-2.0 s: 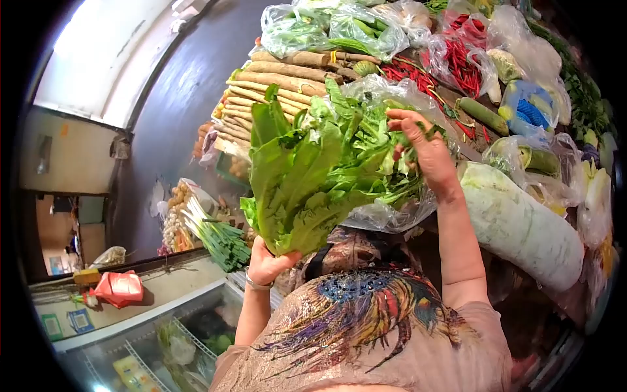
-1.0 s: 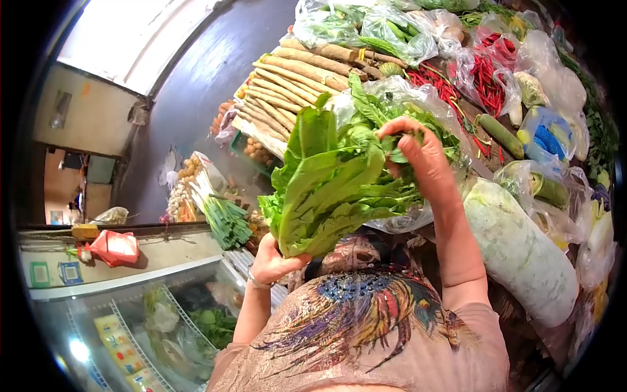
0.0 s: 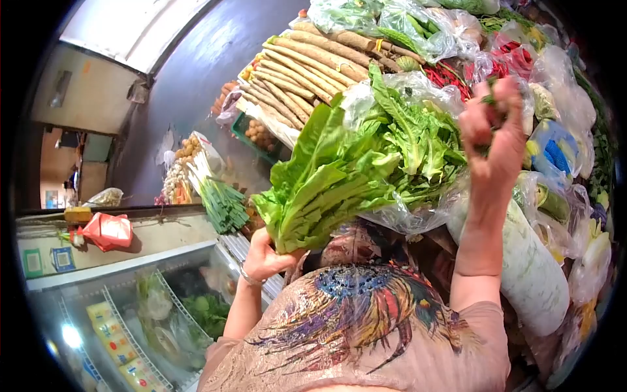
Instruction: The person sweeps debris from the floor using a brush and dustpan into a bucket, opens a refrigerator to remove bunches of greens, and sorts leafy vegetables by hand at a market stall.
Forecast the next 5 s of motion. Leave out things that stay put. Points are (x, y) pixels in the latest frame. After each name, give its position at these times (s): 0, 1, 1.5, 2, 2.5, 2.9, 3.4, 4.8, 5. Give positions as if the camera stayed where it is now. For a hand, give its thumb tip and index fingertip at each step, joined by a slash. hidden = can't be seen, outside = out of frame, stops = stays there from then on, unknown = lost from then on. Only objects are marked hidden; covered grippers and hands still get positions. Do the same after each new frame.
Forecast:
small green lettuce head: (318, 186) (332, 188) (350, 197) (343, 186) (342, 171) (342, 166) (335, 131) (321, 43) (330, 55)
left hand: (307, 252)/(305, 226) (312, 244)/(309, 220) (317, 247)/(317, 224) (313, 240)/(308, 210) (332, 209)/(317, 180) (337, 204)/(313, 187) (314, 181)/(301, 159) (314, 68)/(305, 63) (325, 90)/(315, 69)
right hand: (508, 87)/(499, 99) (418, 137)/(421, 113) (376, 142)/(396, 134) (477, 100)/(467, 103) (355, 209)/(355, 145) (340, 203)/(337, 186) (338, 198)/(331, 190) (434, 194)/(444, 185) (428, 193)/(441, 181)

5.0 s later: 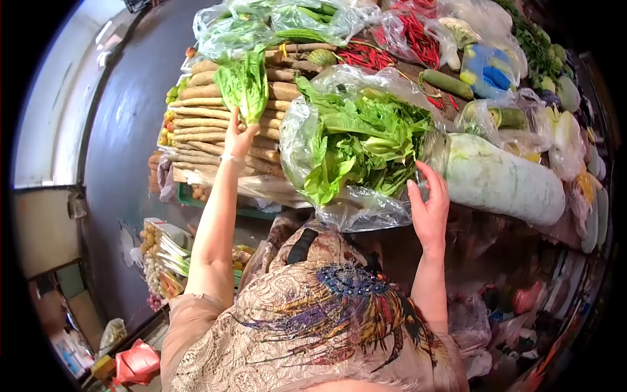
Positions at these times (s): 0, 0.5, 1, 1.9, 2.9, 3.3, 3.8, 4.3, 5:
long-leafed lettuce head: hidden hidden (392, 160) (403, 145) (389, 145) (376, 144) (354, 121) (364, 143) (364, 145)
pile of loose lettuce leaves: (361, 139) (359, 128) (334, 133) (332, 130) (311, 163) stops
clear plastic bag: (362, 208) (351, 215) (359, 213) (424, 238) stops
left hand: (257, 125)/(236, 107) (381, 188)/(407, 155) (325, 143)/(334, 121) (318, 144)/(332, 117) (373, 181)/(359, 147) (343, 182)/(340, 149) (334, 200)/(326, 171) (379, 197)/(371, 175) (388, 196)/(371, 177)
right hand: (415, 183)/(421, 166) (360, 211)/(357, 205) (383, 205)/(392, 202) (404, 175)/(411, 159) (378, 202)/(399, 181) (371, 216)/(378, 196) (369, 201)/(374, 166) (406, 180)/(402, 165) (403, 188)/(407, 187)

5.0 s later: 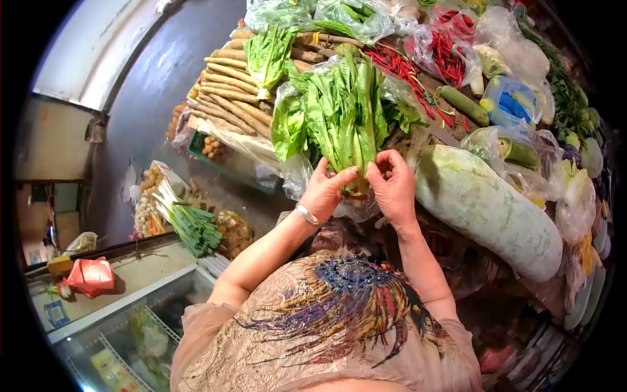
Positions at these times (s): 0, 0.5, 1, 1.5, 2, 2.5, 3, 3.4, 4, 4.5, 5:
long-leafed lettuce head: (348, 122) (356, 121) (351, 116) (349, 122) (317, 124) (326, 123) (324, 129) (322, 135) (321, 137) (307, 138) (302, 138)
long lettuce leaf: hidden hidden hidden (421, 103) (372, 81) stops
long lettuce leaf: hidden hidden hidden hidden hidden hidden hidden (386, 120) (362, 111) hidden hidden
long lettuce leaf: hidden hidden hidden hidden hidden hidden hidden hidden hidden (373, 106) (361, 116)
left hand: (353, 170)/(345, 152) (351, 161)/(352, 147) (361, 164)/(348, 143) (339, 152)/(351, 146) (298, 161)/(331, 152) (326, 167)/(328, 144) (336, 165)/(331, 150) (332, 175)/(337, 155) (325, 186)/(332, 157) (322, 184)/(321, 153) (309, 187)/(323, 150)
right hand: (369, 166)/(375, 167) (379, 166)/(385, 167) (369, 167)/(379, 157) (384, 168)/(385, 147) (376, 149)/(387, 133) (358, 165)/(364, 157) (358, 179)/(363, 166) (402, 161)/(391, 155) (356, 169)/(357, 160) (373, 160)/(372, 156) (366, 150)/(377, 135)

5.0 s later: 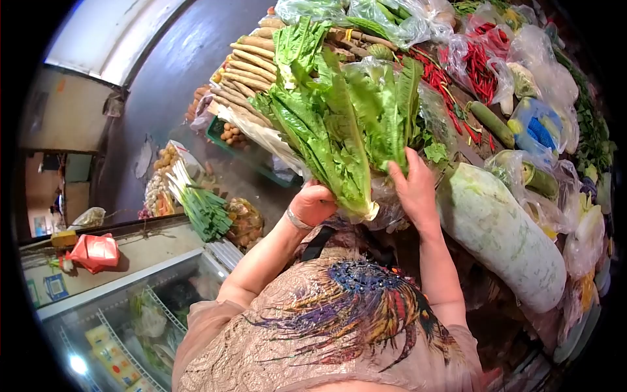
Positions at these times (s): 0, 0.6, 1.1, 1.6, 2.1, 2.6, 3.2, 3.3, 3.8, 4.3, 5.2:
long-leafed lettuce head: (328, 142) (339, 119) (348, 124) (340, 124) (380, 123) (369, 127) (364, 133) (365, 133) (361, 125) (371, 117) (330, 135)
long lettuce leaf: hidden hidden (425, 116) (388, 117) hidden hidden hidden hidden hidden hidden hidden
few outer lettuce leaves: hidden hidden hidden hidden hidden hidden (432, 125) (435, 126) (411, 123) (410, 116) (404, 157)
left hand: (330, 197)/(349, 159) (360, 175)/(345, 139) (358, 169)/(345, 138) (356, 174)/(335, 138) (357, 177)/(360, 157) (369, 171)/(367, 148) (360, 164)/(368, 148) (361, 164)/(369, 150) (372, 162)/(361, 140) (377, 170)/(362, 148) (313, 173)/(340, 155)
right hand: (393, 163)/(406, 148) (375, 183)/(390, 162) (391, 177)/(398, 170) (391, 178)/(404, 147) (409, 170)/(399, 153) (391, 172)/(398, 158) (411, 173)/(410, 164) (412, 173)/(412, 162) (395, 175)/(398, 170) (388, 174)/(390, 170) (390, 196)/(378, 193)

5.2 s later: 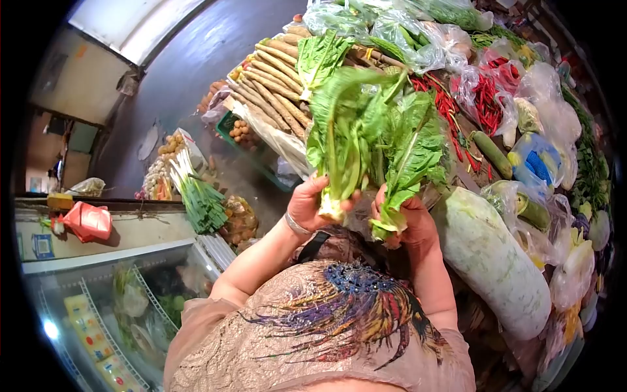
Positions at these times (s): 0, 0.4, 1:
long-leafed lettuce head: (343, 142) (304, 138) (339, 147)
few outer lettuce leaves: (409, 162) (383, 138) (383, 138)
left hand: (323, 173)/(349, 162) (288, 176)/(327, 163) (326, 186)/(337, 166)
right hand: (390, 204)/(380, 200) (396, 175)/(404, 167) (352, 193)/(355, 181)

